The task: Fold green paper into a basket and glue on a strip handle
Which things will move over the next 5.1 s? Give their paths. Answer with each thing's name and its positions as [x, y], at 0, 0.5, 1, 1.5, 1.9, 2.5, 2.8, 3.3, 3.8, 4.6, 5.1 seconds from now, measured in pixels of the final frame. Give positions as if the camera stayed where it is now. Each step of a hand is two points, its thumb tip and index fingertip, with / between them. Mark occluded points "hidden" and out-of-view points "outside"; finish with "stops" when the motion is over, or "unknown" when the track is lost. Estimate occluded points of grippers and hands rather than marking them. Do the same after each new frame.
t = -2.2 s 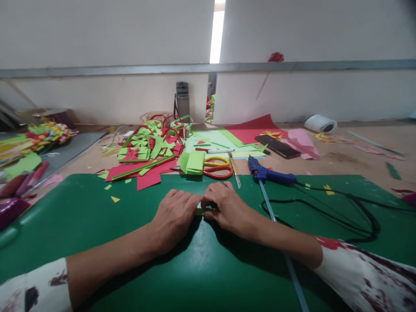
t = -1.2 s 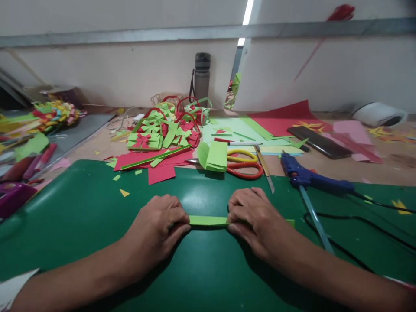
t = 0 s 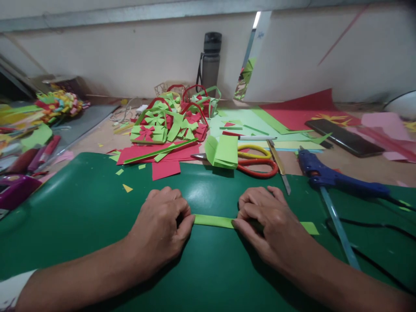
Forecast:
long green paper strip: [230, 223] [230, 223] [230, 223] [229, 223] [229, 224] [229, 223] [229, 223] [231, 222] [239, 224] [238, 225] [236, 219]
left hand: [190, 212]/[185, 224] [190, 211]/[184, 225] [190, 211]/[186, 222] [191, 212]/[190, 219] [192, 218]/[190, 222] [191, 210]/[186, 225] [190, 211]/[186, 224] [192, 215]/[213, 196] [201, 225]/[236, 225] [221, 237]/[222, 227] [219, 216]/[216, 220]
right hand: [240, 214]/[248, 228] [238, 215]/[247, 227] [238, 215]/[247, 227] [238, 216]/[244, 226] [237, 215]/[245, 226] [237, 215]/[245, 226] [236, 215]/[244, 225] [241, 216]/[239, 215] [249, 215]/[244, 215] [250, 216]/[245, 213] [245, 222]/[248, 226]

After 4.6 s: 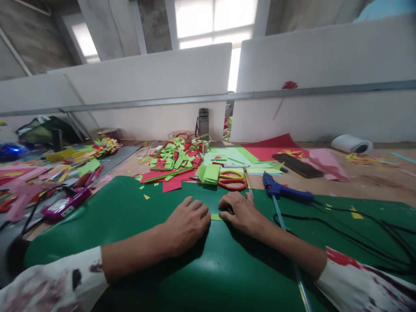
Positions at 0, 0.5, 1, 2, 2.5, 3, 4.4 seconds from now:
long green paper strip: [216, 218] [216, 215] [217, 209] [219, 198] [220, 199] [211, 190] [197, 194]
left hand: [205, 223]/[206, 219] [205, 214]/[203, 217] [208, 205]/[209, 210] [202, 200]/[205, 207] [209, 201]/[210, 206] [182, 190]/[187, 196] [169, 178]/[169, 183]
right hand: [223, 211]/[222, 211] [221, 216]/[224, 221] [223, 202]/[219, 212] [229, 195]/[229, 203] [231, 198]/[228, 207] [241, 191]/[234, 199] [231, 207]/[238, 218]

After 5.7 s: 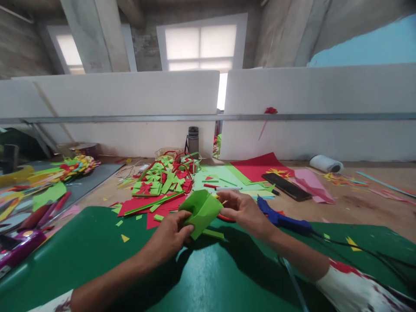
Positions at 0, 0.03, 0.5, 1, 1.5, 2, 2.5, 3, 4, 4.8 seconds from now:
long green paper strip: [197, 229] [197, 229] [197, 229] [196, 228] [195, 227] [197, 222] [192, 238] [222, 222] [199, 261] [216, 234]
folded green paper basket: [200, 211] [201, 212] [198, 210] [195, 215] [182, 210] [181, 212] [181, 209] [182, 211] [182, 208] [183, 212]
left hand: [194, 226]/[197, 223] [192, 226]/[195, 225] [186, 225]/[189, 216] [191, 222]/[193, 224] [183, 209]/[180, 218] [182, 209]/[179, 216] [182, 207]/[179, 213] [182, 207]/[179, 210] [183, 208]/[181, 210] [184, 210]/[183, 212]
right hand: [220, 211]/[213, 196] [220, 213]/[213, 197] [218, 227]/[206, 204] [212, 230]/[201, 210] [218, 221]/[215, 229] [220, 236]/[219, 239] [228, 234]/[224, 238] [238, 186]/[241, 186] [215, 268]/[215, 255] [231, 204]/[230, 205]

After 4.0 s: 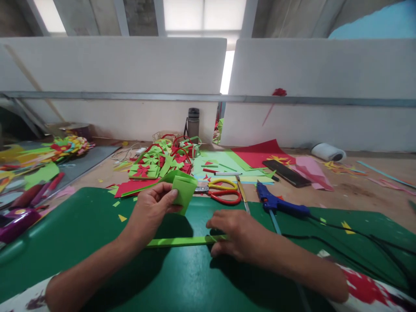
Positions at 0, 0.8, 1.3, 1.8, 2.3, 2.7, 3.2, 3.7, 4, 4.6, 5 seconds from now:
long green paper strip: [198, 240] [215, 216] [221, 212] [221, 212] [221, 212] [221, 212] [220, 209] stops
folded green paper basket: [181, 190] [183, 194] [189, 197] [189, 192] [188, 189] [194, 188] [195, 189] stops
blue hot glue gun: [276, 203] [276, 203] [275, 199] [272, 199] [270, 198] [279, 189] [264, 234] [258, 243] [259, 245] [261, 248] [262, 249]
left hand: [182, 190]/[181, 193] [183, 192]/[183, 194] [192, 201]/[188, 204] unknown
right hand: [214, 247]/[213, 235] [231, 188]/[230, 188] [281, 195]/[275, 191] [279, 205]/[273, 200] [292, 204]/[274, 194] [276, 198]/[279, 203] [282, 263]/[282, 269] [277, 265]/[270, 261] unknown

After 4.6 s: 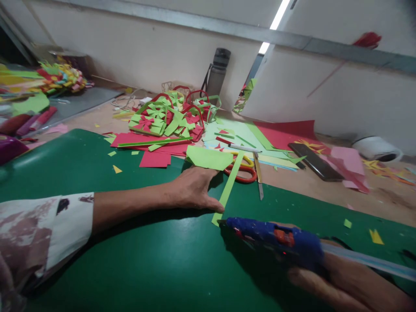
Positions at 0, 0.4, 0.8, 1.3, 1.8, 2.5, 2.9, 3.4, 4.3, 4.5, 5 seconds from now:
blue hot glue gun: [280, 241] [279, 242] [278, 243] [278, 238] [326, 220] [281, 234] [279, 234] [279, 239] [301, 254] hidden [299, 182]
right hand: [287, 263]/[266, 235] [286, 260]/[267, 234] [286, 266]/[266, 236] [287, 264]/[267, 234] [308, 246]/[291, 238] [283, 254]/[280, 256] [281, 252]/[279, 259] [280, 255]/[280, 267] [290, 266]/[265, 226] [324, 240]/[305, 201] [295, 187]/[283, 167]

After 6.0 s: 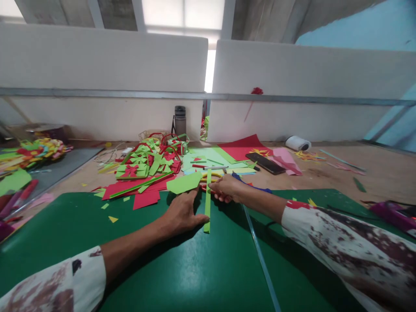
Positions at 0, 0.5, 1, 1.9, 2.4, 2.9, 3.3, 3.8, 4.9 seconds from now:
long green paper strip: [208, 200] [206, 190] [211, 172] [245, 156] [275, 149] [291, 140] [292, 138] [294, 144] [268, 141]
folded green paper basket: [185, 183] [177, 180] [188, 182] [189, 178] [199, 187] [204, 192] [205, 193] [206, 194] [208, 196]
left hand: [208, 219]/[204, 191] [202, 200]/[200, 183] [205, 196]/[202, 197] [192, 192]/[185, 188] [201, 194]/[198, 189] [206, 198]/[204, 196] [205, 201]/[205, 198] [208, 200]/[207, 200] [214, 201]/[217, 196]
right hand: [207, 186]/[207, 186] [204, 175]/[204, 178] [212, 163]/[216, 169] [214, 181]/[216, 183] [224, 171]/[226, 169] [224, 176]/[226, 172] [222, 178]/[223, 175] [221, 179]/[221, 179] [218, 185]/[215, 182]

